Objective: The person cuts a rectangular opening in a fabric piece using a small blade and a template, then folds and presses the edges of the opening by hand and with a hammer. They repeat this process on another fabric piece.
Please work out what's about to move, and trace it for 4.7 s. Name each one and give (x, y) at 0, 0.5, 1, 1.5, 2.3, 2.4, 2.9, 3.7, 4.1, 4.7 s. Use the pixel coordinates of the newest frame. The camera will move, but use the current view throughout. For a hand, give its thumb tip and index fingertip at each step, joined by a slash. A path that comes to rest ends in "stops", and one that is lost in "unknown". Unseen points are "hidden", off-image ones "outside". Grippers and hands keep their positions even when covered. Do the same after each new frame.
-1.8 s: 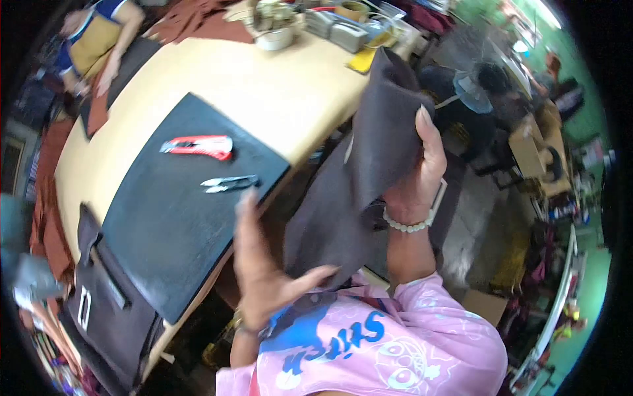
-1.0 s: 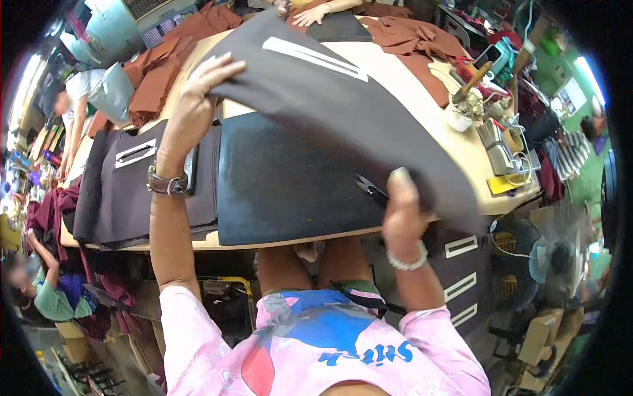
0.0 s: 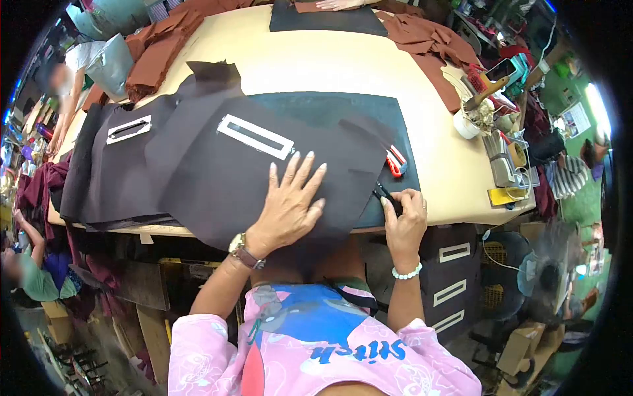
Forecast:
dark fabric piece with white rectangular frame: (255, 163) (272, 176) (285, 181) (295, 174) (275, 171) (280, 167) stops
red utility knife: (395, 161) (395, 161) (395, 161) (395, 161) (369, 130) (354, 134) (298, 150) (283, 138) (277, 134) (309, 165)
black thread snips: (388, 198) (389, 196) (390, 195) (333, 195) (378, 191) stops
left hand: (320, 204)/(321, 166) (344, 249)/(344, 217) (352, 261)/(350, 220) (316, 207)/(291, 169) (298, 175)/(265, 139) stops
right hand: (386, 200)/(395, 197) (346, 225)/(350, 218) (398, 206)/(404, 206) (344, 201)/(345, 198) (375, 139)/(387, 137) (363, 140)/(374, 139) (311, 161)/(305, 143) (303, 149)/(295, 137) (292, 135)/(292, 134) (337, 175)/(316, 158)

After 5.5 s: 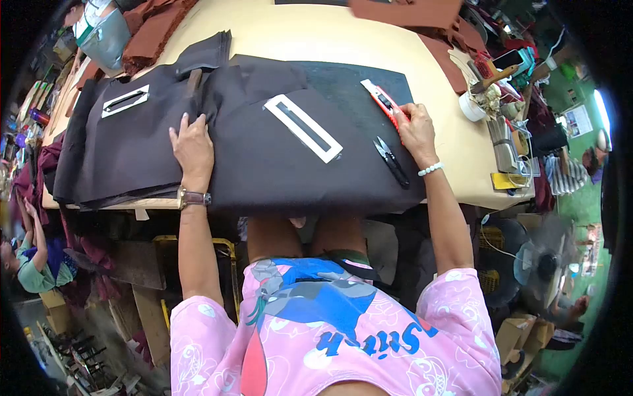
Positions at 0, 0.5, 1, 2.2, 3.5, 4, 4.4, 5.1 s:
dark fabric piece with white rectangular frame: (297, 144) (297, 150) (291, 162) (289, 173) (301, 157) (301, 161) (302, 160) (323, 145)
black thread snips: (392, 162) (384, 153) (319, 132) (310, 166) (324, 141) (318, 140) (319, 140) (333, 155)
left hand: (204, 125)/(200, 112) (237, 132)/(222, 136) (262, 122)/(271, 128) (269, 137)/(259, 121) (281, 116)/(276, 109) (289, 121)/(283, 110) (292, 124)/(288, 114) (310, 139)/(298, 128)
right hand: (398, 109)/(403, 110) (386, 166)/(391, 152) (315, 142)/(314, 129) (314, 153)/(308, 155) (330, 129)/(331, 136) (319, 123)/(324, 130) (319, 131)/(326, 135) (341, 146)/(341, 155)

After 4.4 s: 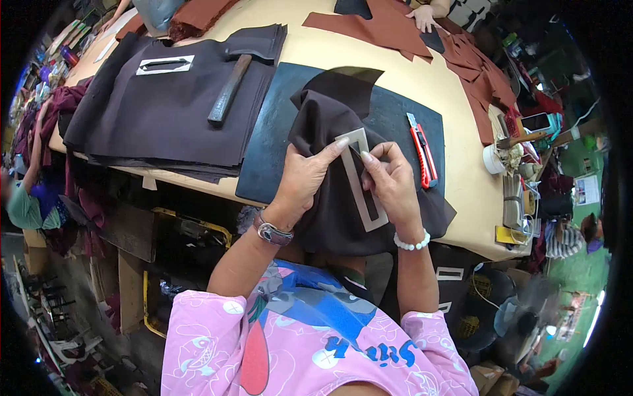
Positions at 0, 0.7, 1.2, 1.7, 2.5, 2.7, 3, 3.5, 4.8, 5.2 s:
dark fabric piece with white rectangular frame: (346, 178) (367, 170) (368, 172) (370, 178) (369, 196) (369, 199) (345, 176) (315, 163) (349, 191) (345, 202)
black thread snips: (366, 163) (381, 180) (388, 180) (393, 185) (400, 169) (397, 145) (409, 200) (404, 221) (383, 207) (387, 207)
left hand: (345, 140)/(341, 130) (356, 159)/(346, 146) (359, 159)/(348, 143) (361, 156)/(353, 140) (367, 171)/(360, 148) (362, 172)/(357, 151) (327, 137)/(316, 120) (331, 224)/(338, 197) (367, 160)/(368, 155) (370, 169)/(372, 168)
right hand: (365, 154)/(369, 159) (382, 174)/(378, 181) (383, 176)/(381, 184) (390, 180)/(388, 183) (380, 173)/(386, 162) (375, 148)/(382, 151) (387, 206)/(391, 191) (372, 224)/(375, 208) (386, 191)/(382, 188) (390, 190)/(387, 189)

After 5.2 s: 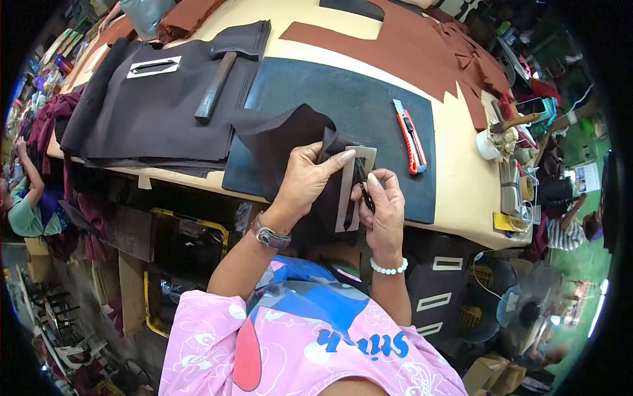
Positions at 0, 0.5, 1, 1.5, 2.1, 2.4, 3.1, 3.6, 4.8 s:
dark fabric piece with white rectangular frame: (326, 188) (324, 184) (316, 172) (323, 170) (340, 181) (338, 181) (338, 179) (311, 167) (317, 183)
black thread snips: (365, 190) (364, 195) (361, 200) (366, 199) (399, 194) (413, 192) stops
left hand: (350, 154)/(352, 153) (348, 148)/(351, 148) (352, 164)/(356, 163) (355, 159)/(358, 161) (350, 157)/(354, 151) (351, 158)/(354, 152) (346, 154)/(350, 148) (224, 121)/(217, 112) (330, 176)/(336, 172)
right hand: (372, 175)/(371, 174) (373, 182)/(371, 184) (378, 187)/(371, 189) (378, 184)/(376, 188) (390, 179)/(396, 165) (365, 168)/(365, 160) (366, 167)/(371, 158) (377, 193)/(382, 165) (370, 190)/(376, 176)

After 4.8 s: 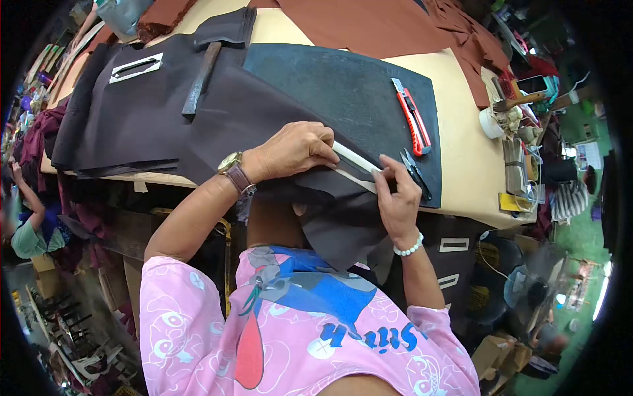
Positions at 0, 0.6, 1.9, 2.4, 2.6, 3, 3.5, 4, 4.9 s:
dark fabric piece with white rectangular frame: (316, 173) (294, 163) (257, 87) (337, 106) (343, 139) (343, 142) (343, 139) (334, 149) (325, 147)
left hand: (331, 165)/(336, 160) (303, 153)/(300, 144) (306, 134)/(286, 105) (330, 149)/(335, 135) (354, 180)/(351, 158) (349, 172)/(350, 161) (346, 174)/(349, 168) (305, 175)/(303, 168) (281, 177)/(275, 170)
right hand: (374, 177)/(380, 162) (337, 157)/(351, 125) (305, 24)/(303, 23) (459, 125)/(482, 119) (458, 153)/(480, 137) (376, 178)/(378, 161) (379, 166)/(383, 156) (353, 167)/(362, 138) (305, 169)/(311, 139)

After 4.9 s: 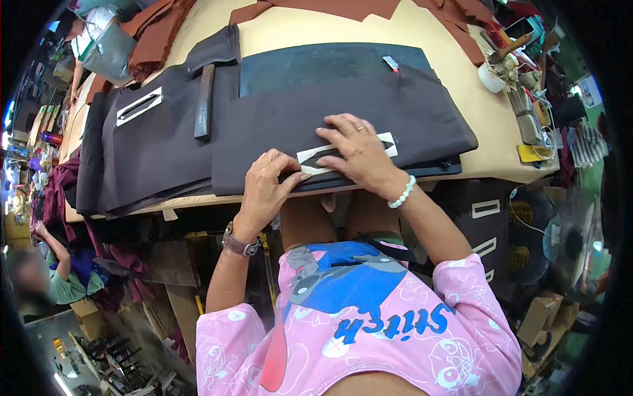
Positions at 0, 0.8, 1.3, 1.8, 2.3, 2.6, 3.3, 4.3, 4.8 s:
dark fabric piece with white rectangular frame: (336, 137) (333, 132) (235, 154) (205, 118) (146, 31) (96, 39) (147, 134) (155, 130) (154, 134)
left hand: (301, 174)/(293, 169) (278, 103)/(277, 99) (174, 137)/(177, 120) (127, 95)/(132, 89) (71, 31)/(72, 32) (43, 94)/(41, 87) (117, 183)/(106, 179) (149, 101)/(139, 98) unknown
right hand: (322, 161)/(321, 132) (293, 103)/(289, 71) (320, 88)/(328, 69) (276, 42)/(287, 41) outside outside (209, 151)/(199, 146) (209, 110)/(203, 103) (223, 62)/(224, 37)

